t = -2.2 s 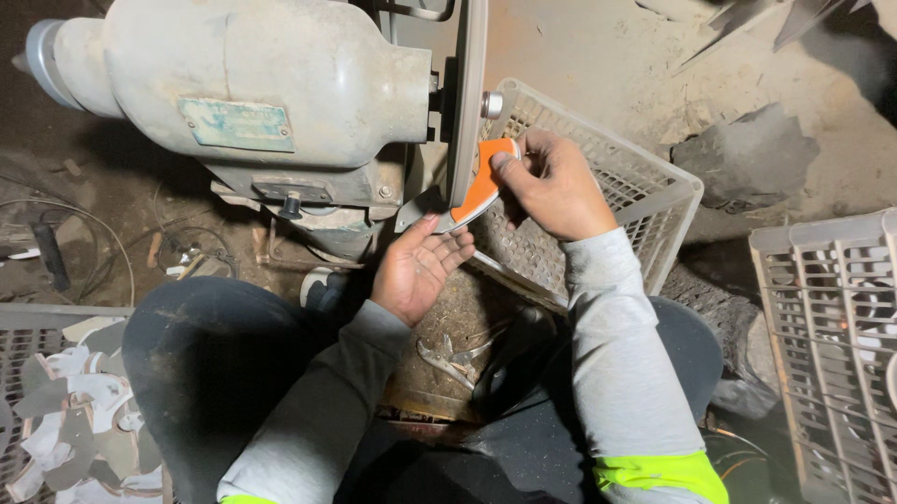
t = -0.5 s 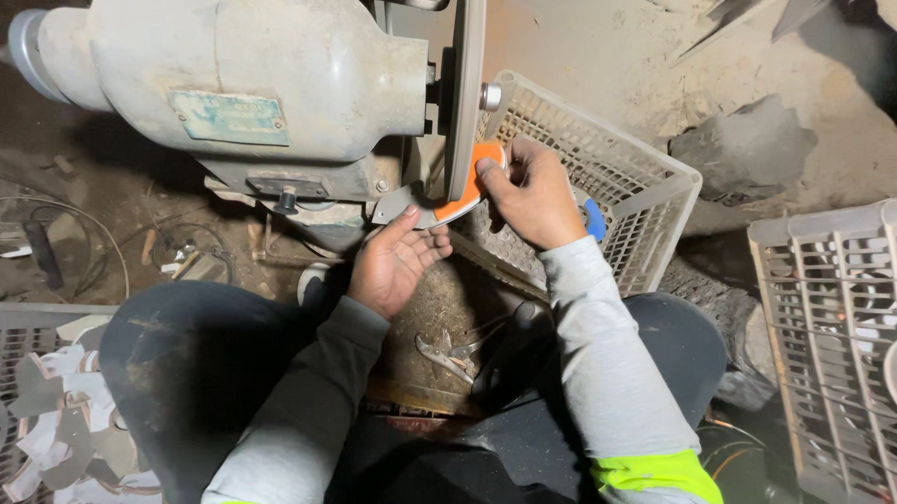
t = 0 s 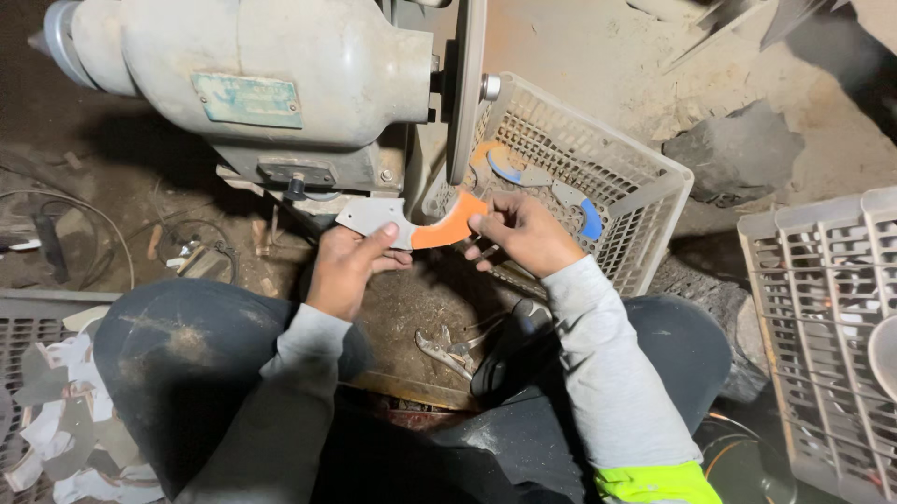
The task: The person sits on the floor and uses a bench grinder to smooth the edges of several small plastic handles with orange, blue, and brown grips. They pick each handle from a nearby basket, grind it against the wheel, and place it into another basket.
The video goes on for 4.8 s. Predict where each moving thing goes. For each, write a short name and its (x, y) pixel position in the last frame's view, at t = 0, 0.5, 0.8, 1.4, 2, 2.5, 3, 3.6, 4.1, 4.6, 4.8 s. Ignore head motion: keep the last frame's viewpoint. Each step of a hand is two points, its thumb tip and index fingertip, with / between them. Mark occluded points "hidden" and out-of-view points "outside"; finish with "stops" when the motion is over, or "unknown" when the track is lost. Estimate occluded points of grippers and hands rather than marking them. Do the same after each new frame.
orange and grey curved handle: (421, 232) (460, 203) (471, 192) (470, 193) (477, 197) (465, 197) (426, 218) (438, 222) (463, 199) (428, 214) (414, 228)
left hand: (388, 229)/(400, 221) (423, 209)/(443, 205) (435, 202)/(456, 202) (430, 202)/(450, 200) (442, 205)/(459, 203) (426, 200)/(446, 200) (392, 216)/(411, 218) (422, 238)/(426, 218) (422, 201)/(445, 203) (396, 212)/(413, 214) (385, 219)/(399, 218)
right hand: (472, 217)/(470, 226) (505, 170)/(505, 175) (509, 149)/(507, 152) (499, 146)/(500, 146) (518, 161)/(515, 161) (502, 153)/(501, 155) (468, 194)/(467, 198) (493, 214)/(486, 194) (498, 167)/(499, 170) (466, 191)/(471, 197) (461, 229)/(470, 234)

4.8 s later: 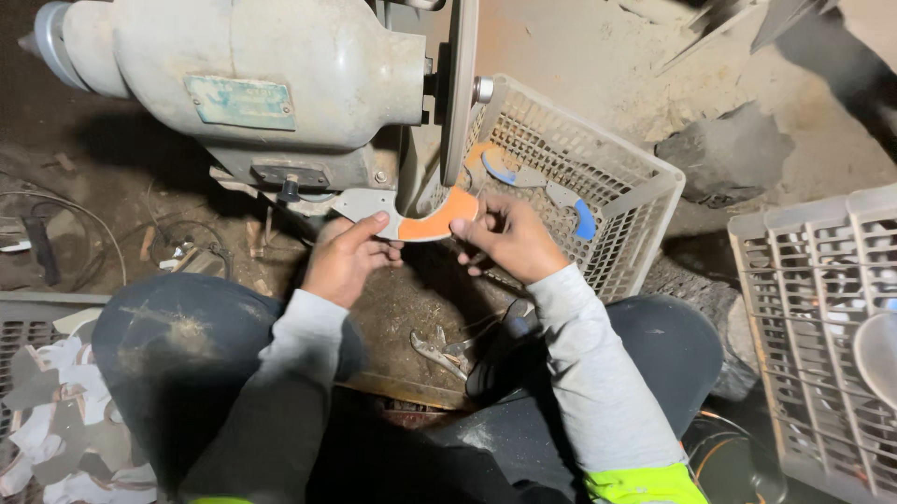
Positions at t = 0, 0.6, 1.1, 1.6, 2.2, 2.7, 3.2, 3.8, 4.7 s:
orange and grey curved handle: (411, 225) (471, 264) outside outside outside outside (737, 269) (532, 252) (547, 242)
second orange and grey curved handle: hidden hidden outside outside outside outside (547, 191) (541, 270) (541, 270)
blue and grey layered handle: (575, 206) (575, 206) (575, 206) (575, 206) (575, 206) (575, 206) (575, 206) (575, 206) (560, 175)
left hand: (381, 216)/(395, 215) (430, 275)/(452, 266) (451, 370)/(445, 359) (432, 348)/(422, 326) (564, 323)/(565, 305) outside (542, 215)/(533, 190) (524, 264)/(528, 254) (456, 287)/(454, 269)
right hand: (457, 226)/(466, 231) (510, 275)/(494, 258) outside outside outside outside outside (541, 243)/(544, 245) (583, 188)/(573, 177)

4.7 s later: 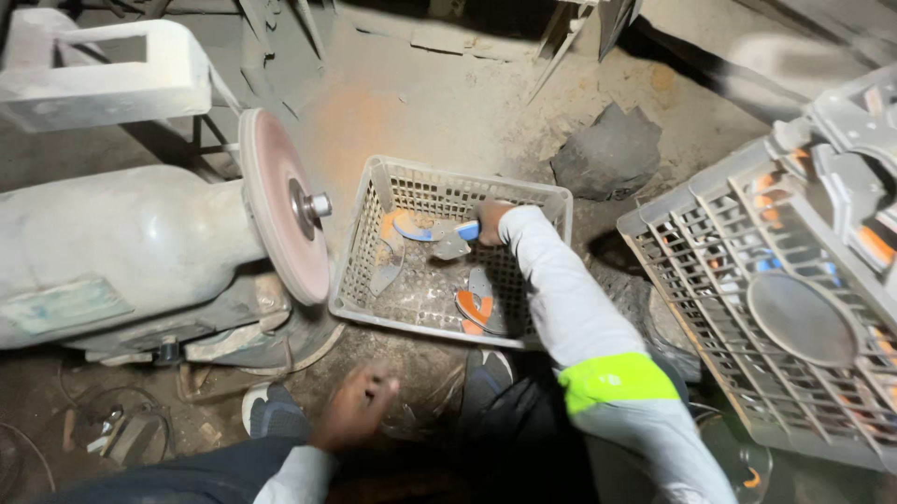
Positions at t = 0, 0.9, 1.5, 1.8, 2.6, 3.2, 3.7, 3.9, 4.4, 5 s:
blue and grey layered handle: (461, 237) (338, 338) (310, 342) (311, 346) (317, 335) (310, 348) (325, 344) (323, 335) (318, 334) (319, 358)
left hand: (389, 382)/(387, 362) (326, 364)/(319, 352) (306, 352)/(310, 343) (300, 359)/(307, 346) (320, 354)/(315, 335) (297, 365)/(305, 355) (325, 364)/(323, 346) (328, 354)/(327, 336) (320, 351)/(323, 338) (312, 387)/(307, 362)
right hand: (486, 241)/(475, 232) (367, 297)/(374, 261) (344, 295)/(352, 261) (347, 305)/(355, 277) (346, 296)/(350, 245) (343, 312)/(355, 272) (358, 306)/(360, 260) (351, 298)/(352, 246) (345, 298)/(347, 246) (357, 324)/(367, 281)

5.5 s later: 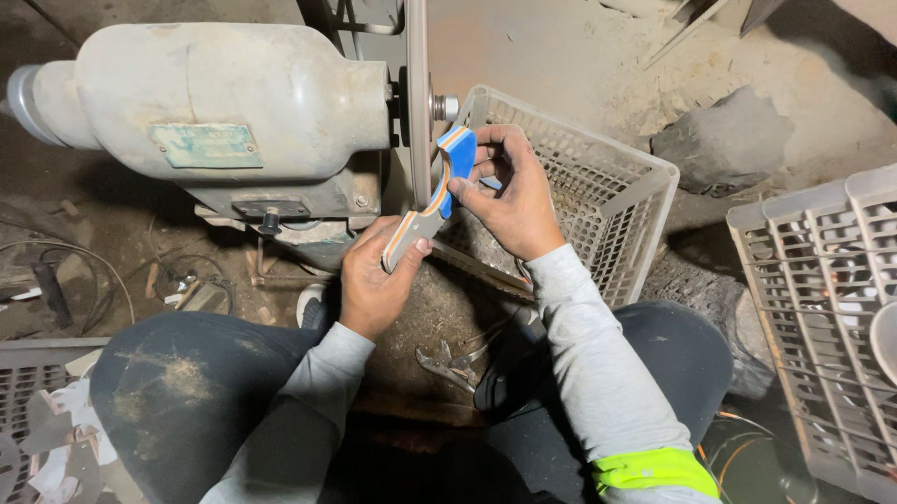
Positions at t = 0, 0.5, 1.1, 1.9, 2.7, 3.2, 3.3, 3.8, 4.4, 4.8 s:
blue and grey layered handle: (436, 207) (418, 224) (428, 254) (431, 219) (397, 252) (442, 217) (440, 215) (419, 225) (395, 242) (439, 216)
left hand: (420, 239)/(421, 225) (393, 244)/(398, 238) (392, 265)/(399, 244) (395, 218)/(403, 214) (355, 236)/(363, 225) (404, 220)/(430, 219) (404, 220)/(429, 219) (382, 221)/(402, 227) (358, 239)/(367, 222) (401, 218)/(425, 219)
right hand: (454, 187)/(472, 139) (437, 203)/(459, 169) (471, 219)/(471, 207) (462, 167)/(471, 181) (455, 237)/(450, 242) (477, 167)/(489, 180) (476, 164)/(488, 177) (452, 182)/(461, 191) (452, 239)/(449, 232) (478, 176)/(487, 186)

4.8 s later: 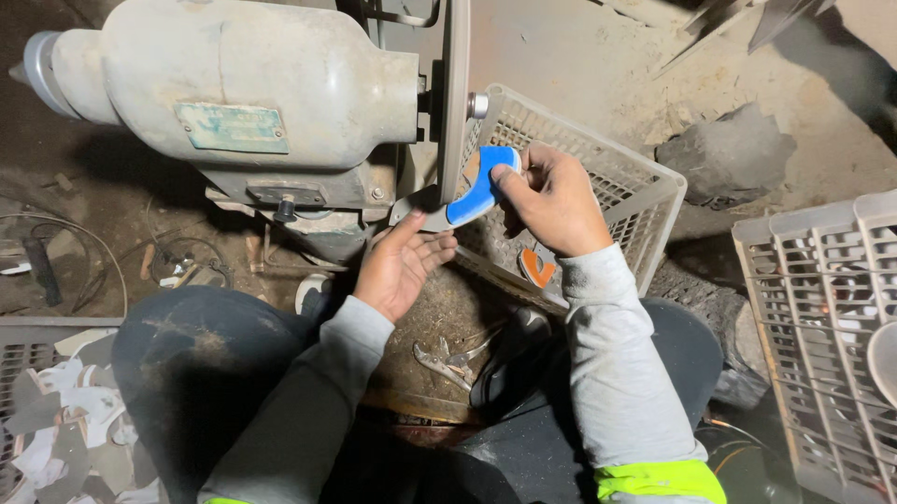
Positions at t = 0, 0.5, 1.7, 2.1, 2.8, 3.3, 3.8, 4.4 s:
blue and grey layered handle: (454, 211) (422, 223) (452, 211) (432, 220) (403, 247) (439, 217) (417, 224) (403, 252)
left hand: (415, 212)/(437, 214) (386, 218)/(405, 222) (411, 208)/(433, 211) (394, 211)/(415, 217) (369, 239)/(377, 225) (399, 206)/(417, 210) (378, 211)/(399, 213) (366, 236)/(380, 231)
right hand: (497, 174)/(504, 184) (467, 193)/(475, 205) (495, 171)/(506, 185) (476, 187)/(489, 198) (460, 248)/(463, 239) (490, 185)/(497, 196) (468, 202)/(480, 214) (462, 245)/(458, 239)

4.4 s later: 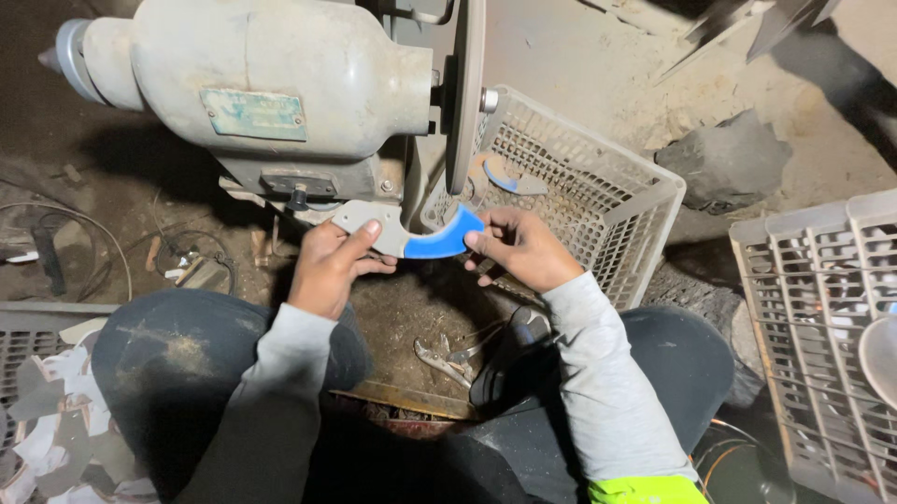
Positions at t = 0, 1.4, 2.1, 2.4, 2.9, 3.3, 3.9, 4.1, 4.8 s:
blue and grey layered handle: (411, 242) (482, 187) (456, 199) (428, 216) (499, 254) (598, 199) (579, 229) stops
dusty blue and grey curved handle: (513, 183) (513, 183) (513, 183) (513, 183) (513, 183) (513, 183) (513, 183) (528, 188) (484, 239)
left hand: (376, 226)/(388, 222) (424, 211)/(442, 205) (402, 211)/(421, 209) (381, 217)/(400, 214) (434, 281)/(440, 259) (460, 329)/(452, 314) (452, 328)/(446, 319) (449, 333)/(442, 318) (449, 335)/(445, 316)
right hand: (468, 237)/(463, 231) (504, 156)/(508, 160) (481, 171)/(487, 177) (462, 194)/(465, 204) (536, 224)/(523, 222) (575, 196)/(579, 186) (529, 239)/(534, 231) (509, 211)/(509, 200) (494, 223)/(492, 220)

